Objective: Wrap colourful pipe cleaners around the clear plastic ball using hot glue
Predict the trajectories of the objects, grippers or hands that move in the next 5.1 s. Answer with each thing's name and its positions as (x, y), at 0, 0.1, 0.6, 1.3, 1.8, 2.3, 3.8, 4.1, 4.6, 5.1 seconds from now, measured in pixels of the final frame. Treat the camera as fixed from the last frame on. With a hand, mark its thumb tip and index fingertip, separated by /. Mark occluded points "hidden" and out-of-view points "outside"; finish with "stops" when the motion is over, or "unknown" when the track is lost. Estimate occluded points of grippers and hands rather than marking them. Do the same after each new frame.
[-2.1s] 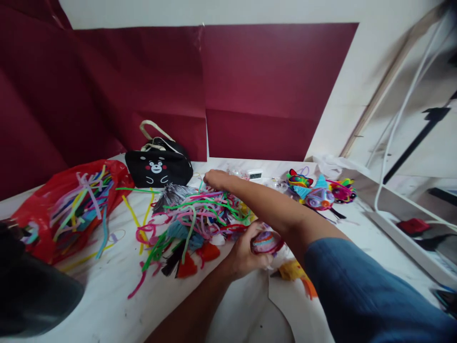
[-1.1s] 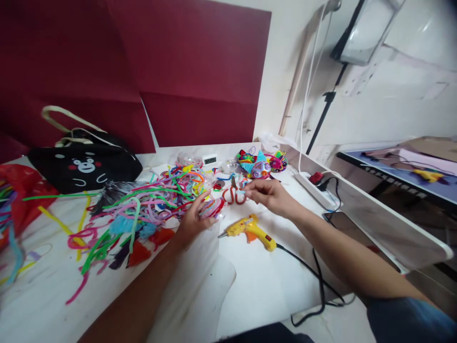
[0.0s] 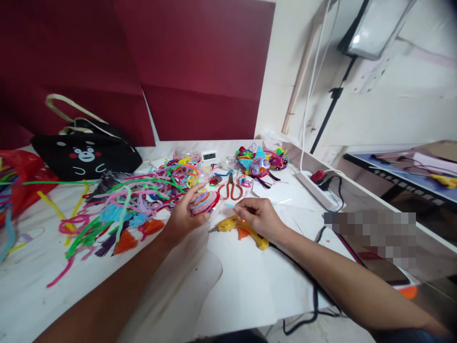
clear plastic ball wrapped with pipe cleaners: (205, 203) (206, 200) (223, 220) (203, 207) (192, 196) (184, 191) (201, 201) (203, 202) (197, 194) (193, 194)
light blue pipe cleaner: (230, 201) (231, 199) (230, 203) (228, 210) (228, 201) (229, 195) (235, 187) (246, 186) (250, 197) (250, 197)
left hand: (211, 212)/(206, 185) (208, 208)/(208, 187) (215, 230)/(232, 208) (190, 203)/(209, 198) (177, 194)/(201, 183) (171, 188)/(185, 170) (190, 198)/(208, 195) (195, 200)/(206, 197) (201, 200)/(198, 181) (201, 200)/(195, 182)
right hand: (235, 210)/(238, 217) (236, 205)/(241, 213) (233, 212)/(240, 221) (232, 212)/(231, 221) (238, 211)/(230, 211) (243, 205)/(238, 209) (249, 185)/(243, 190) (251, 185)/(250, 183) (246, 237)/(259, 230) (248, 228)/(257, 228)

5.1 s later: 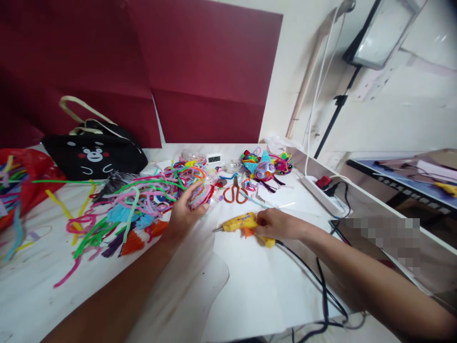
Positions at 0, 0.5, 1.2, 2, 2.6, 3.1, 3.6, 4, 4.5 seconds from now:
clear plastic ball wrapped with pipe cleaners: (201, 196) (200, 197) (212, 202) (214, 202) stops
yellow hot glue gun: (245, 224) (254, 196) (260, 197) (257, 202) stops
left hand: (210, 202)/(203, 184) (208, 201)/(201, 184) (219, 206)/(214, 192) (223, 207)/(219, 194) (222, 211)/(218, 193) (223, 212)/(219, 193) (224, 212)/(219, 193) stops
right hand: (255, 232)/(264, 232) (262, 210)/(270, 206) (261, 215)/(266, 204) (262, 221)/(267, 207) (262, 223)/(267, 213) stops

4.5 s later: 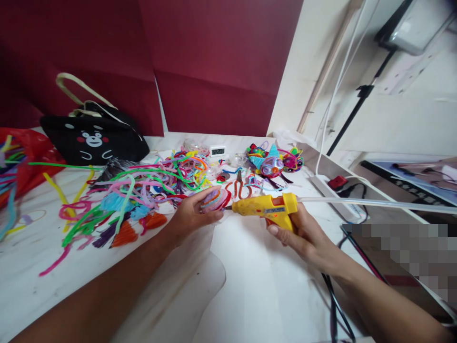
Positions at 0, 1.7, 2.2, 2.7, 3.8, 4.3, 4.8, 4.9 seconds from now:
clear plastic ball wrapped with pipe cleaners: (216, 200) (213, 201) (208, 196) (204, 191) (204, 193) (208, 198) stops
yellow hot glue gun: (268, 208) (265, 216) (277, 190) (255, 217) (250, 222) stops
left hand: (226, 212)/(221, 188) (225, 212)/(220, 193) (218, 205)/(215, 187) (212, 198)/(208, 179) (212, 199)/(207, 181) (212, 205)/(211, 188) stops
right hand: (267, 226)/(269, 215) (269, 232)/(264, 225) (271, 209)/(278, 200) (254, 231)/(259, 226) (255, 231)/(261, 229) (264, 217)/(259, 218) (267, 186)/(262, 185) (260, 186)/(259, 184)

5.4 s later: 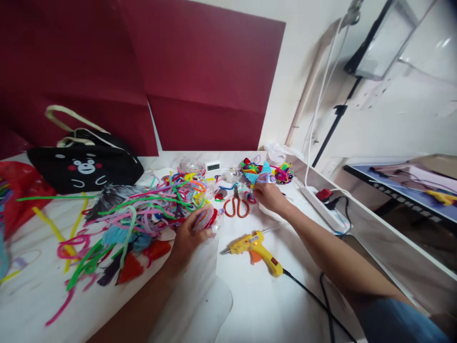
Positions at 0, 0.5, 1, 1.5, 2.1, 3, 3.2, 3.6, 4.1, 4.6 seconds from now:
light blue pipe cleaner: (256, 199) (231, 202) (229, 209) (230, 210) (240, 221) stops
yellow hot glue gun: (253, 246) (253, 246) (253, 246) (253, 246) (253, 246) (252, 247) (257, 233) (260, 213) (264, 219) (269, 227)
left hand: (213, 227)/(210, 209) (214, 222)/(210, 210) (212, 225)/(209, 212) (211, 232)/(210, 213) (212, 223)/(210, 212) (211, 222)/(209, 209) (212, 222)/(209, 209) (206, 218)/(207, 207) (217, 230)/(210, 209) (221, 234)/(214, 211)
right hand: (254, 193)/(252, 197) (236, 206)/(235, 210) (231, 210)/(229, 215) (237, 210)/(234, 215) (260, 239)/(261, 244) (270, 261)/(271, 260) (275, 253)/(273, 251) (269, 232)/(273, 227) (266, 238)/(276, 233) (263, 244)/(268, 233)

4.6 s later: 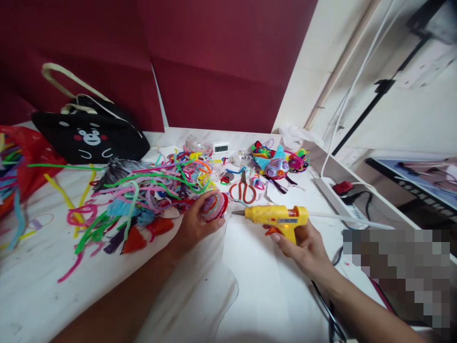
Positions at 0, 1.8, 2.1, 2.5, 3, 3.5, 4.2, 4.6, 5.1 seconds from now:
clear plastic ball wrapped with pipe cleaners: (214, 207) (220, 211) (220, 211) (218, 211) (217, 210) (208, 202) (216, 207) (224, 219) (225, 219)
yellow hot glue gun: (278, 217) hidden (270, 226) (269, 231) (279, 218) (260, 231) (250, 247) (247, 251) (247, 251)
left hand: (224, 218)/(218, 193) (230, 227)/(225, 198) (230, 226)/(225, 199) (228, 225)/(223, 199) (226, 223)/(223, 200) (215, 210)/(213, 190) (224, 219)/(221, 196) (231, 232)/(231, 203) (233, 232)/(232, 204)

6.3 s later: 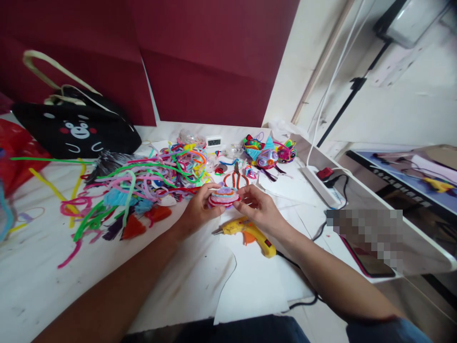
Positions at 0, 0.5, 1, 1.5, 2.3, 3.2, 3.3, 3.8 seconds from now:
left hand: (227, 208)/(220, 189) (220, 200)/(217, 189) (225, 202)/(218, 190) (226, 203)/(218, 190) (223, 206)/(216, 190) (230, 211)/(222, 192) stops
right hand: (233, 204)/(237, 197) (231, 207)/(234, 197) (226, 209)/(231, 197) (226, 209)/(231, 196) (224, 213)/(229, 197) (229, 208)/(233, 201) stops

